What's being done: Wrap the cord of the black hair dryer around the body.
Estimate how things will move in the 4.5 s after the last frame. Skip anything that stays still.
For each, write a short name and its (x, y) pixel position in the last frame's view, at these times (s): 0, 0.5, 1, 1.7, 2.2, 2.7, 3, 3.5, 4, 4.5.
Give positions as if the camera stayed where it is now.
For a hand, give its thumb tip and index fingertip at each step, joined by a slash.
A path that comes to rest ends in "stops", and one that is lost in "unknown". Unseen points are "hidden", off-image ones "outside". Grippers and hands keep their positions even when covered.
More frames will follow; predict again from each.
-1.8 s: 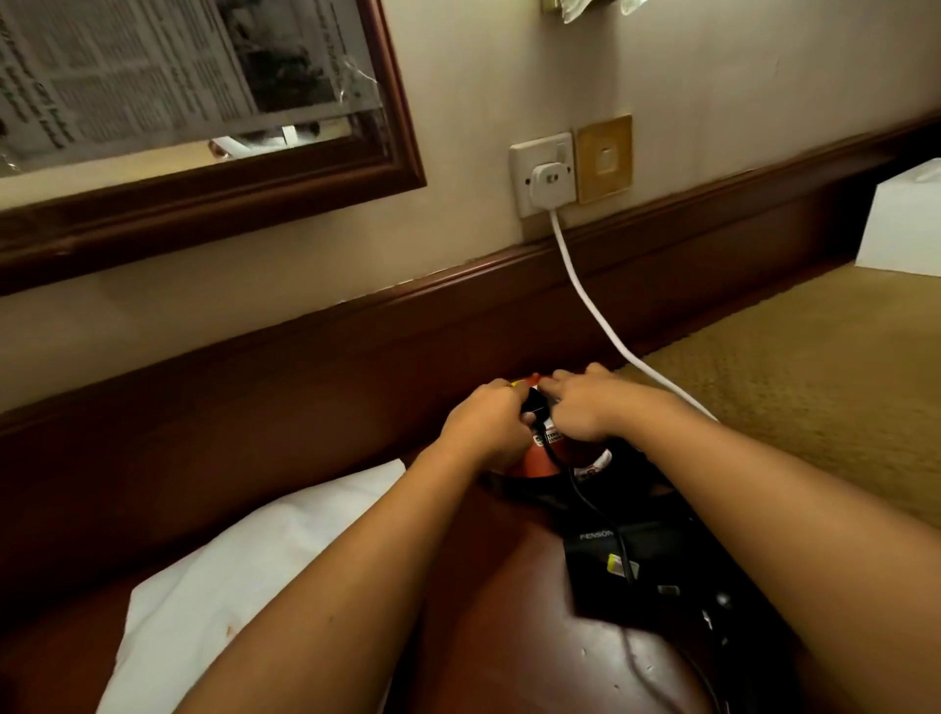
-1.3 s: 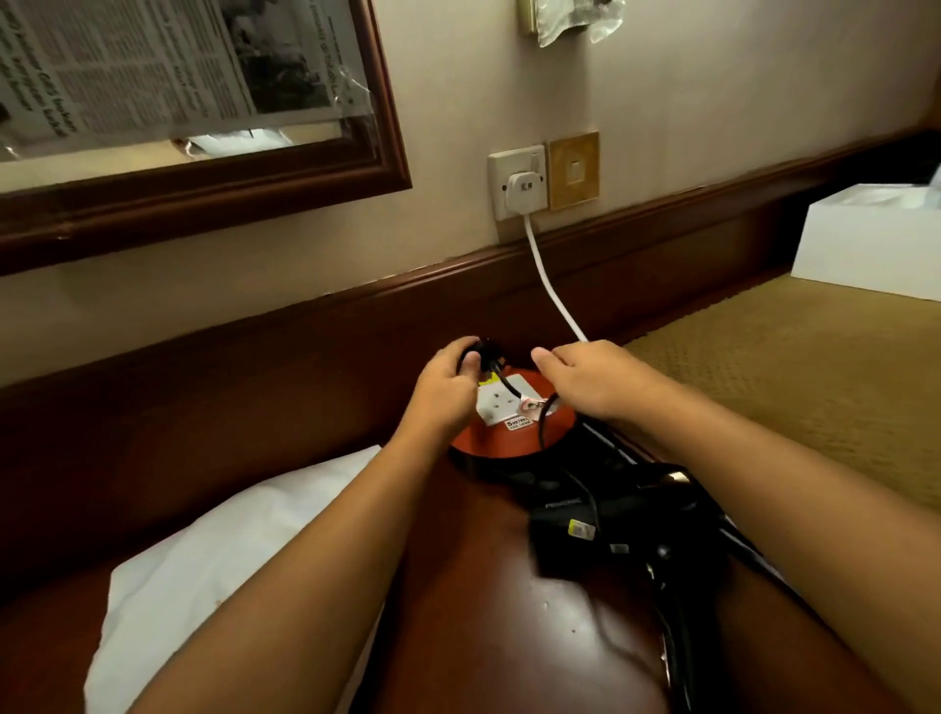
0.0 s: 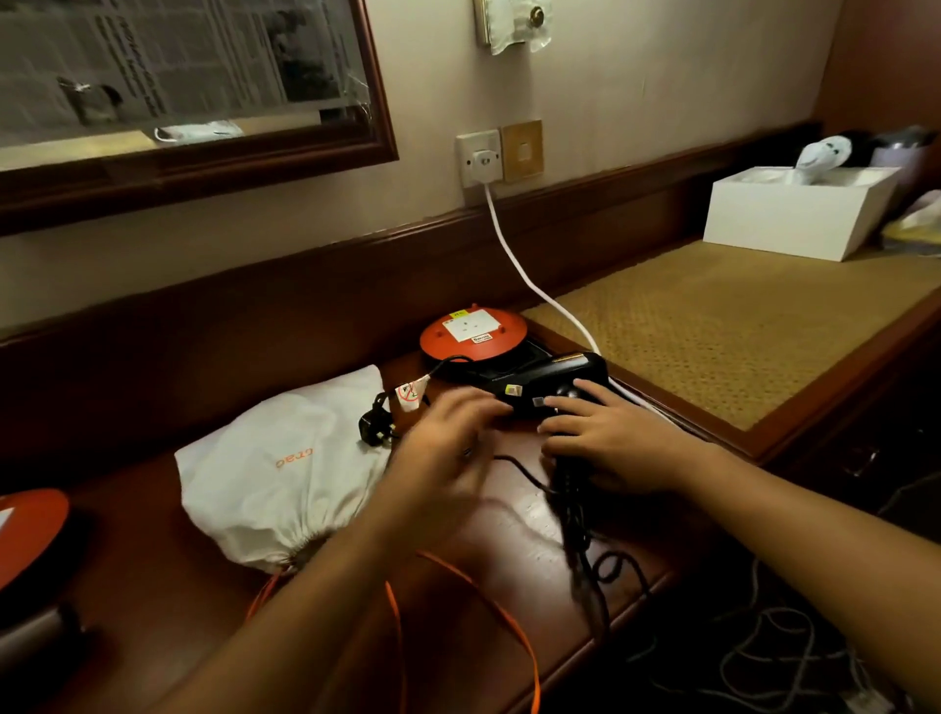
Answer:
black hair dryer with cord: (565, 397) (625, 401) (613, 391) (626, 400) (611, 412) (625, 420) (633, 415) (652, 428) (666, 416) (655, 407)
left hand: (493, 430)/(507, 404) (457, 456)/(448, 466) (380, 484)/(394, 385) (425, 456)/(425, 473) (388, 404)/(398, 418) (371, 399)/(370, 405) (390, 397)/(397, 423) (425, 463)/(395, 486) (411, 425)/(428, 436) (461, 486)/(462, 479)
right hand: (586, 477)/(550, 453) (563, 458)/(543, 426) (508, 411)/(490, 389) (483, 396)/(476, 369) (467, 446)/(452, 419) (466, 435)/(445, 408) (482, 444)/(465, 419) (491, 429)/(465, 393) (503, 427)/(494, 412) (507, 405)/(488, 384)

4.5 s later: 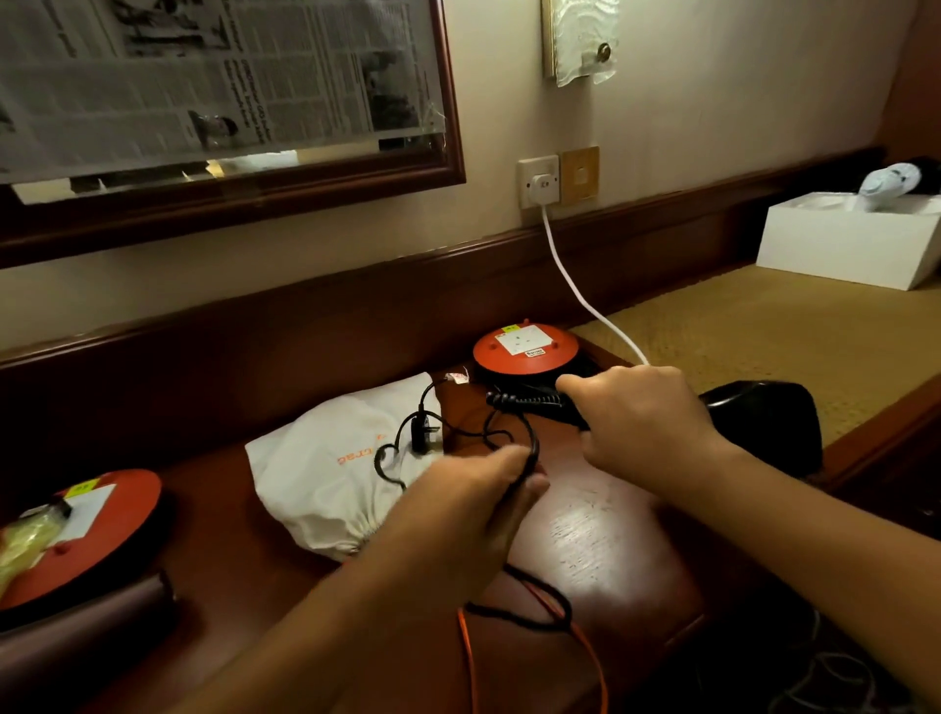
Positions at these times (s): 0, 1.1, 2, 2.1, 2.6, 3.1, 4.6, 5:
black hair dryer with cord: (723, 424) (673, 440) (664, 439) (667, 441) (713, 448) (723, 439) (723, 443) (753, 421)
left hand: (548, 481)/(544, 477) (485, 444)/(470, 461) (450, 415)/(469, 369) (465, 417)/(484, 377) (497, 464)/(484, 473) (498, 417)/(488, 468) (448, 315)/(454, 330) (534, 521)/(535, 524)
right hand: (579, 412)/(561, 391) (525, 442)/(520, 423) (513, 492)/(492, 463) (511, 492)/(493, 461) (546, 446)/(527, 419) (560, 462)/(556, 445) (546, 463)/(551, 438) (587, 389)/(576, 362)

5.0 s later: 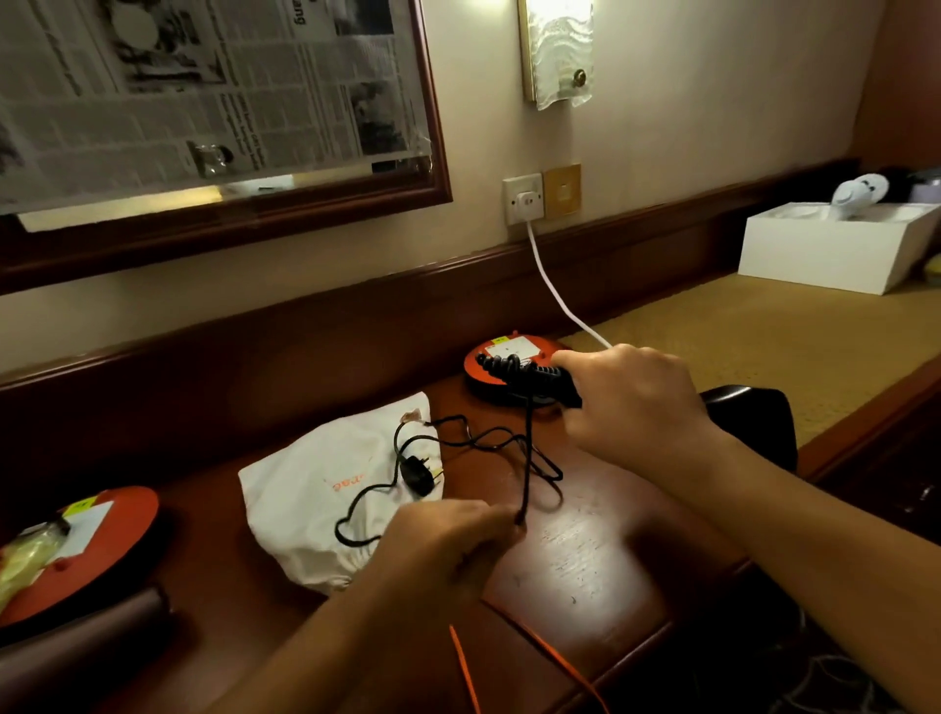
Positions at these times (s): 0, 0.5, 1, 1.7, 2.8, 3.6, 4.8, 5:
black hair dryer with cord: (718, 423) (722, 409) (692, 439) (692, 426) (703, 415) (787, 435) stops
left hand: (515, 524)/(518, 528) (447, 450)/(454, 460) (559, 493)/(532, 507) (545, 491)/(525, 502) (503, 433)/(517, 461) (559, 387)/(561, 377) (551, 424)/(572, 449) (597, 471)/(585, 456)
right hand: (564, 397)/(554, 372) (583, 400)/(530, 350) (543, 433)/(527, 410) (542, 415)/(521, 394) (567, 410)/(571, 400) (614, 409)/(601, 385) (639, 436)/(628, 415) (630, 400)/(618, 377)

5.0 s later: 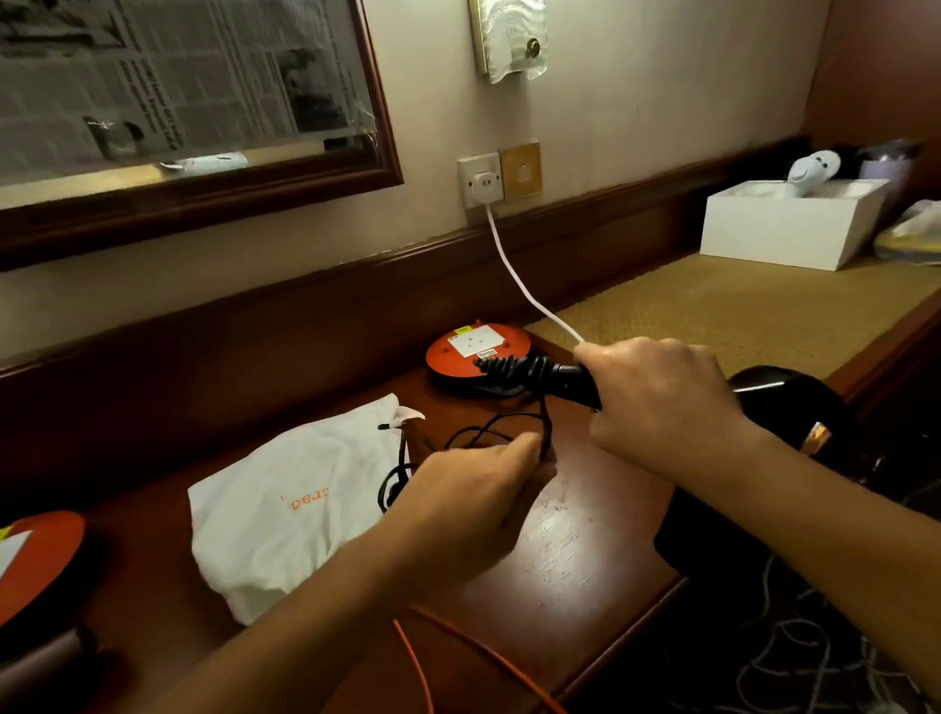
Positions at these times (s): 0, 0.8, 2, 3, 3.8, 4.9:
black hair dryer with cord: (750, 427) (750, 371) (795, 371) (830, 390) (794, 407) (795, 436)
left hand: (556, 476)/(544, 457) (566, 390)/(536, 398) (574, 338)/(566, 333) (581, 394)/(597, 381) (614, 497)/(626, 504) (593, 495)/(607, 518)
right hand: (589, 394)/(577, 370) (605, 336)/(603, 318) (617, 379)/(605, 358) (634, 403)/(624, 396) (636, 390)/(638, 371) (645, 446)/(640, 426)

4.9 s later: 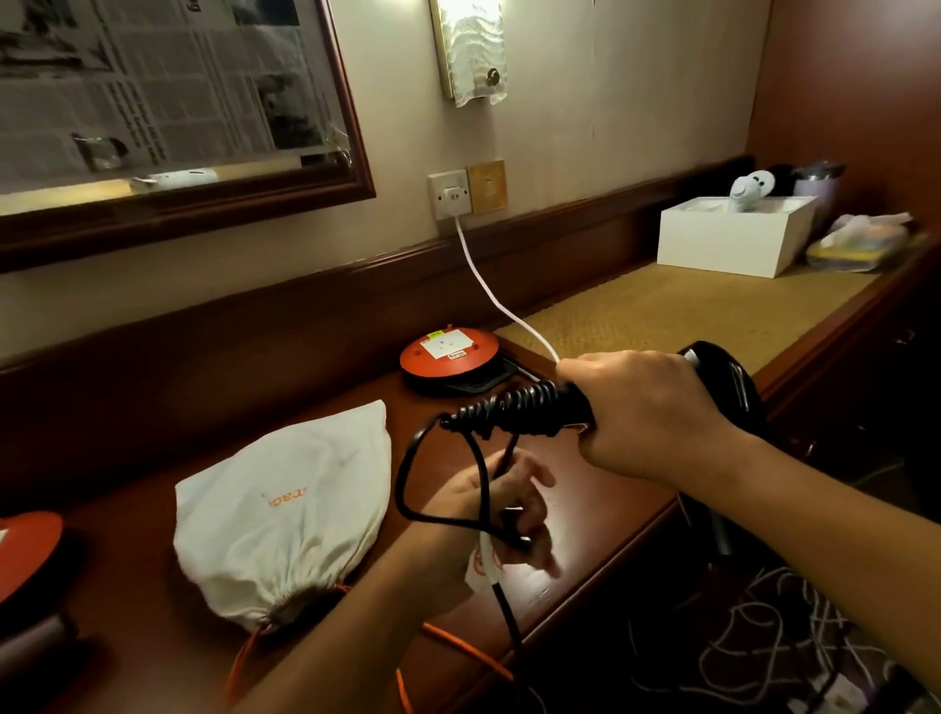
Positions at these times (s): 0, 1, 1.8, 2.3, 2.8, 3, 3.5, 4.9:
black hair dryer with cord: (697, 403) (713, 415) (692, 411) (682, 419) (665, 424) (683, 403) (666, 435) (685, 417)
left hand: (536, 461)/(550, 483) (515, 418)/(520, 411) (580, 470)/(573, 472) (520, 440)/(529, 446) (538, 466)/(540, 496) (590, 505)/(565, 514) (483, 334)/(485, 349) (525, 473)/(508, 486)
right hand: (582, 420)/(576, 402) (592, 453)/(573, 440) (576, 418)/(562, 399) (582, 441)/(566, 430) (546, 447)/(544, 415) (575, 398)/(564, 379) (563, 464)/(544, 445) (561, 413)/(550, 386)

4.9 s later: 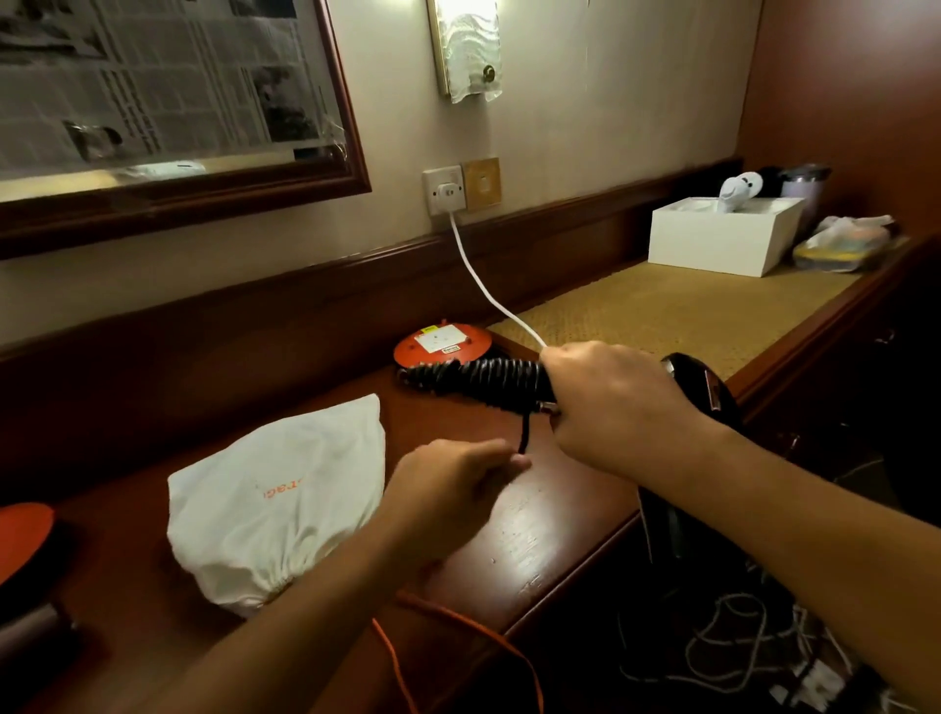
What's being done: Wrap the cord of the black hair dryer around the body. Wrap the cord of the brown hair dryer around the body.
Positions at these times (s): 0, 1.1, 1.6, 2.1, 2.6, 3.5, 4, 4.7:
black hair dryer with cord: (673, 406) (634, 405) (609, 424) (533, 404) (460, 400) (498, 421) (484, 425) (491, 418)
left hand: (519, 461)/(501, 474) (492, 447)/(508, 463) (494, 440)/(482, 384) (471, 423)/(485, 440) (468, 408)/(453, 428) (521, 451)/(497, 437) (491, 449)/(479, 432) (267, 596)/(268, 554)
right hand: (554, 403)/(544, 377) (533, 421)/(522, 396) (543, 445)/(520, 422) (511, 432)/(489, 400) (481, 420)/(471, 403) (550, 437)/(553, 413) (536, 452)/(555, 409) (310, 560)/(297, 540)

